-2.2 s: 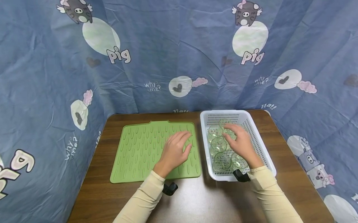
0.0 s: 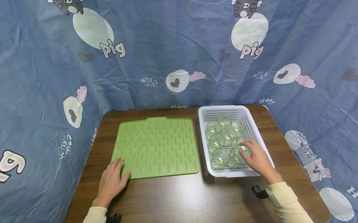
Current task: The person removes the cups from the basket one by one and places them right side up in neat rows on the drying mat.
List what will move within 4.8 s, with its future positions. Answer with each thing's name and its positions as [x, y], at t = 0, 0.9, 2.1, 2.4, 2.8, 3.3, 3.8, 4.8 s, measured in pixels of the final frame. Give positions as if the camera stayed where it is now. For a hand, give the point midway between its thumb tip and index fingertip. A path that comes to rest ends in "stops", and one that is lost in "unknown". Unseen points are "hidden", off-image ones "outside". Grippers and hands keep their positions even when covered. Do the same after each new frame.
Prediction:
clear green glass cup: [239, 156] [239, 156] [239, 156] [239, 156] [239, 156] [237, 155] [237, 154] [243, 148]
left hand: [124, 164] [113, 169] stops
right hand: [234, 147] [234, 150] [228, 156] [228, 156] [229, 156] [228, 155] [229, 153] [234, 148]

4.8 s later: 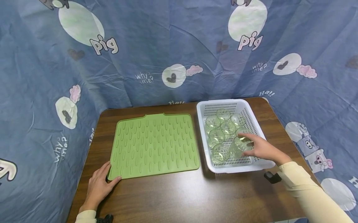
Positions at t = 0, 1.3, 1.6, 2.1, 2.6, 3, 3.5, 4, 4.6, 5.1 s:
clear green glass cup: [243, 144] [233, 125] [220, 122] [201, 120] [189, 116] [184, 116] [183, 117] [183, 118] stops
right hand: [234, 143] [223, 126] [212, 121] [193, 116] [182, 113] [179, 113] [178, 113] [178, 114] stops

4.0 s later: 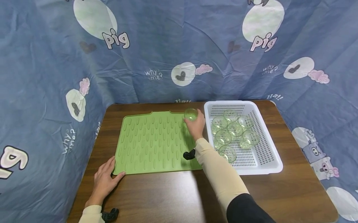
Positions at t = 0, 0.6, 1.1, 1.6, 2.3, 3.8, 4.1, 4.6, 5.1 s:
right hand: [186, 113] [187, 115] [187, 115] [187, 114] [190, 110] [251, 120] [249, 124] [245, 129] [241, 133]

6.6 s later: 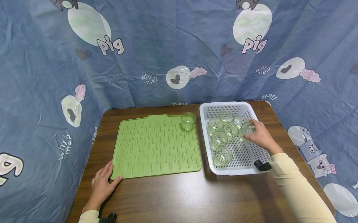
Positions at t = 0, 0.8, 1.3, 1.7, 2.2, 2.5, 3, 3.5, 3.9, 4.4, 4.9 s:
clear green glass cup: [247, 130] [239, 116] [214, 116] [187, 121] [166, 123] [161, 125] stops
right hand: [241, 128] [231, 114] [206, 114] [179, 118] [160, 120] [156, 122] [158, 119] [157, 119] [157, 120] [152, 116] [159, 112]

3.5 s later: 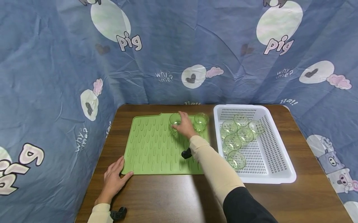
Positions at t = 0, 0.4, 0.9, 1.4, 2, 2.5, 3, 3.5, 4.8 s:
right hand: [170, 118] [170, 118] [165, 115] [173, 112] [226, 114] [258, 117] [260, 121] [251, 127] [240, 134]

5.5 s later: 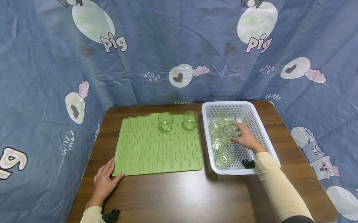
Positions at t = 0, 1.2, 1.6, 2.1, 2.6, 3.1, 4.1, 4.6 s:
clear green glass cup: [231, 132] [233, 131] [240, 127] [233, 119] [198, 121] [167, 123] [141, 129] [148, 133]
right hand: [225, 131] [225, 131] [232, 125] [225, 116] [191, 119] [160, 120] [136, 126] [142, 131]

